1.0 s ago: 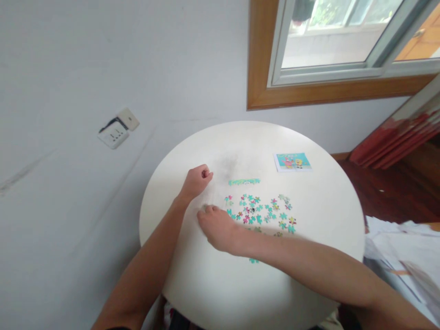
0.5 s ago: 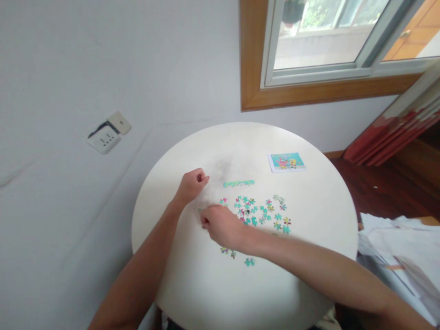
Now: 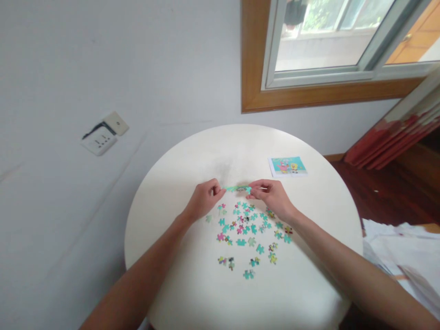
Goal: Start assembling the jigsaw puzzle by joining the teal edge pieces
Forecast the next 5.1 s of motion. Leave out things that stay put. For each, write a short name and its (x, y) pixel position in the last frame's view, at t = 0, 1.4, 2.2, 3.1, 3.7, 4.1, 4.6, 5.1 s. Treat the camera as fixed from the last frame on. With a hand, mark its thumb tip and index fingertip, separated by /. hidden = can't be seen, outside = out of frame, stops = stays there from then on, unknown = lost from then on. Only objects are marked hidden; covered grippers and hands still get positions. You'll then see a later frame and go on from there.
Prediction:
teal jigsaw piece: (248, 190) (257, 186) (256, 186) (254, 187) (254, 187) (254, 187) hidden hidden
left hand: (224, 191)/(217, 195) (236, 198)/(238, 196) (242, 201)/(247, 189) (250, 199)/(254, 189) stops
right hand: (249, 191)/(249, 189) (257, 189)/(259, 187) (259, 186)/(256, 186) (259, 188)/(255, 188) (258, 188)/(256, 186) (258, 189)/(255, 187) (262, 188)/(261, 186) (272, 186)/(270, 185)

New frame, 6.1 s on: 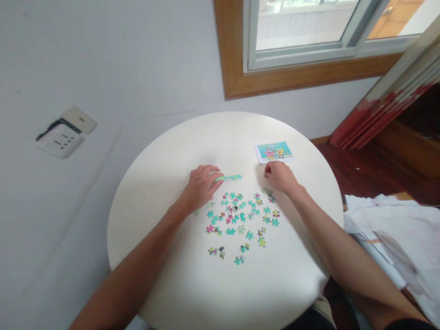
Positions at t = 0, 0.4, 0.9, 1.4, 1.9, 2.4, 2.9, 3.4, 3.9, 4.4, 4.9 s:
teal jigsaw piece: hidden hidden hidden hidden hidden (232, 196) (187, 229) stops
pale green jigsaw piece: hidden hidden hidden hidden hidden hidden (185, 215) (182, 214) (185, 210) (233, 182) (245, 171)
left hand: (221, 181)/(224, 177) (221, 181)/(223, 177) (221, 181)/(224, 177) (221, 181)/(224, 177) (214, 176)/(218, 172) (233, 198)/(233, 196) (187, 227)/(185, 227) (184, 217)/(186, 215) (190, 210)/(190, 210) (233, 184)/(235, 183) (218, 182)/(225, 177)
right hand: (267, 175)/(265, 174) (265, 176)/(263, 175) (265, 176)/(265, 175) (265, 177)/(262, 174) (259, 172)/(260, 173) (229, 199)/(234, 193) (234, 188)/(234, 193) (257, 162)/(256, 166) (246, 173)/(246, 175) (233, 185)/(234, 186) (248, 174)/(246, 172)

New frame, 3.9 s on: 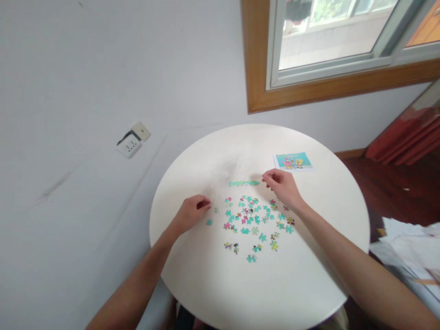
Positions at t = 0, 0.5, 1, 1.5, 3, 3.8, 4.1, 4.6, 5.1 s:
pale green jigsaw piece: (208, 204) (250, 184) (263, 176) (259, 182) (269, 172) (261, 178) stops
left hand: (212, 206)/(212, 206) (250, 186)/(252, 186) (238, 184)/(244, 181) (243, 192)/(249, 184) (231, 180)/(236, 180) (238, 187)/(245, 181) (245, 190)/(251, 181) (249, 192)/(255, 183) (248, 191)/(255, 183)
right hand: (263, 177)/(262, 179) (250, 186)/(251, 188) (265, 179)/(264, 178) (264, 182)/(262, 183) (273, 178)/(270, 178) (264, 179)/(262, 179) stops

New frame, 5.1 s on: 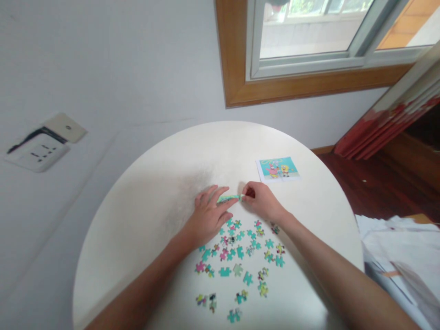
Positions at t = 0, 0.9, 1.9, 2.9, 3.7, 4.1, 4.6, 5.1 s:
pale green jigsaw piece: (241, 196) (225, 211) (174, 236) hidden hidden hidden hidden hidden
light teal jigsaw piece: hidden hidden hidden hidden hidden (193, 259) (189, 270) (189, 270)
left hand: (228, 212)/(237, 201) (226, 219)/(228, 209) (180, 228)/(179, 225) (217, 236)/(218, 236) (215, 226)/(216, 226) (197, 253)/(198, 254) (203, 256)/(207, 249) (205, 263)/(212, 256)
right hand: (245, 197)/(244, 196) (226, 210)/(232, 206) (246, 190)/(248, 196) (252, 187)/(252, 192) (240, 199)/(241, 203) (233, 208)/(233, 214) (257, 182)/(256, 188) (258, 182)/(258, 187)

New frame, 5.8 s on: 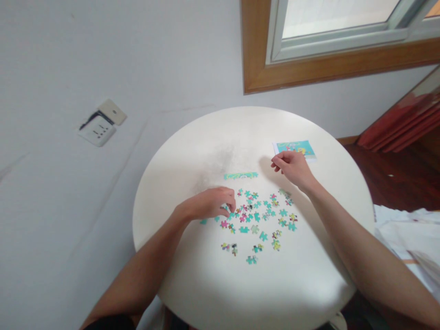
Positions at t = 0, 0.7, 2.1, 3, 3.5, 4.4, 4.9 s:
left hand: (231, 215)/(234, 216) (233, 213)/(237, 215) (234, 185)/(233, 190) (231, 180)/(227, 186) (227, 176)/(225, 181) (222, 176)/(223, 172) (222, 177)/(226, 174)
right hand: (274, 159)/(273, 164) (274, 159)/(273, 164) (274, 160)/(273, 165) (275, 179)/(272, 181) (301, 220)/(295, 220) (300, 226)/(293, 227) (301, 219)/(296, 221)

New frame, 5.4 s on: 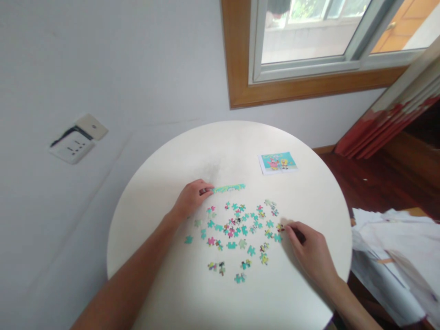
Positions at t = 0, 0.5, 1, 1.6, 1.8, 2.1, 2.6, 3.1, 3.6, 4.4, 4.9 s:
right hand: (288, 228)/(284, 231) (288, 228)/(284, 231) (274, 202)/(269, 203) (246, 187)/(242, 186) (247, 186)/(243, 186) (246, 185)/(244, 187) (247, 183)/(244, 185) (252, 180)/(248, 182) (253, 180)/(249, 185) (256, 179)/(251, 185) (256, 180)/(252, 185)

